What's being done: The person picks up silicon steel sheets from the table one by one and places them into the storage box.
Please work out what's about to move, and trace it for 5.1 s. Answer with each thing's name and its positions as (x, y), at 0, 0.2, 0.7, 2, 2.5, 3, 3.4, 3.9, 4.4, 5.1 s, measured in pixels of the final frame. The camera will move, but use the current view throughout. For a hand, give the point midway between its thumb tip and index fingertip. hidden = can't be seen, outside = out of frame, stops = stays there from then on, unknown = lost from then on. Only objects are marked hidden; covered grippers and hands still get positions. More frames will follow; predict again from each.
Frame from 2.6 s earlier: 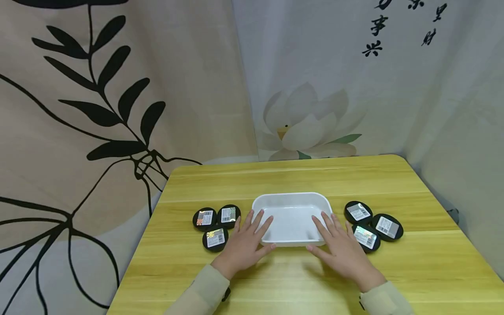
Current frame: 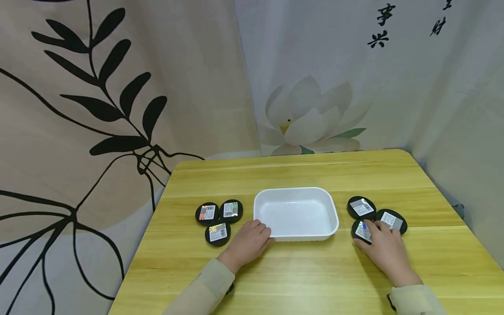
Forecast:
black round disc with barcode label: (365, 231) (365, 231) (362, 231) (362, 232) (362, 230) (362, 226) (360, 223) (358, 222) (356, 220) (352, 217)
right hand: (354, 230) (355, 229) (354, 231) (358, 233) (357, 231) (357, 227) (355, 224) (354, 222) (352, 220) (347, 216)

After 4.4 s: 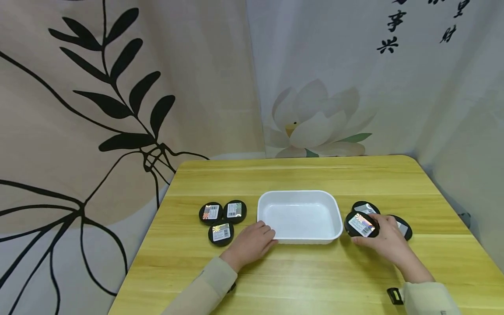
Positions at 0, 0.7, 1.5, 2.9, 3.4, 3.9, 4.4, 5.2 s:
black round disc with barcode label: (361, 225) (357, 221) (348, 216) (334, 210) (329, 208) (323, 207) (317, 207) (307, 208)
right hand: (356, 225) (352, 221) (344, 217) (329, 209) (325, 208) (319, 207) (312, 208) (303, 209)

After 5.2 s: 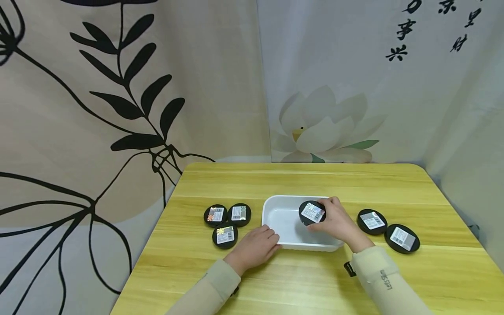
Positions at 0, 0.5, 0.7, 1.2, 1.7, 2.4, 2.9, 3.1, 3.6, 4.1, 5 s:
black round disc with barcode label: (312, 213) (308, 208) (308, 208) (301, 210) (298, 208) (294, 206) (290, 208) (288, 208) (286, 208) (283, 211) (283, 215)
right hand: (308, 214) (303, 210) (303, 210) (297, 211) (293, 209) (290, 208) (285, 209) (283, 209) (281, 209) (279, 211) (278, 216)

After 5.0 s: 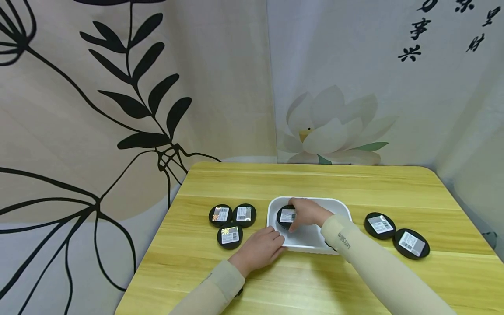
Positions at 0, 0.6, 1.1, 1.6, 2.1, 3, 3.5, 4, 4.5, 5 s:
right hand: (284, 218) (283, 220) (283, 221) (282, 221) (282, 220) (289, 216) (297, 217) (302, 219) (307, 221) (313, 222)

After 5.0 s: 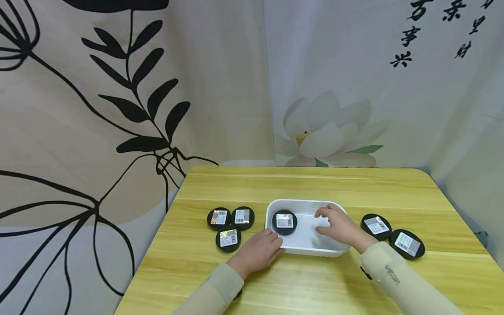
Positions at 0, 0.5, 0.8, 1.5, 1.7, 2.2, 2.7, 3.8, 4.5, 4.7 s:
right hand: (311, 224) (315, 223) (317, 221) (323, 217) (325, 218) (331, 215) (335, 216) (348, 215) (354, 219) (356, 220)

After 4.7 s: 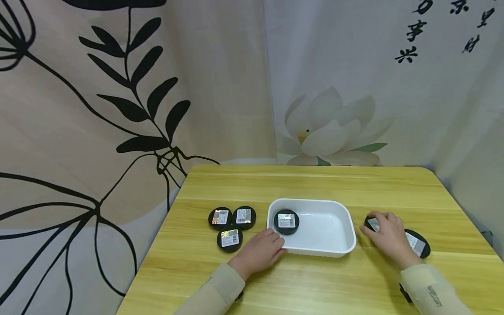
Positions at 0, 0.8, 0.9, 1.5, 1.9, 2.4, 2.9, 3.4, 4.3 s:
right hand: (359, 220) (365, 220) (365, 219) (370, 217) (371, 222) (373, 225) (373, 226) (371, 225) (371, 221)

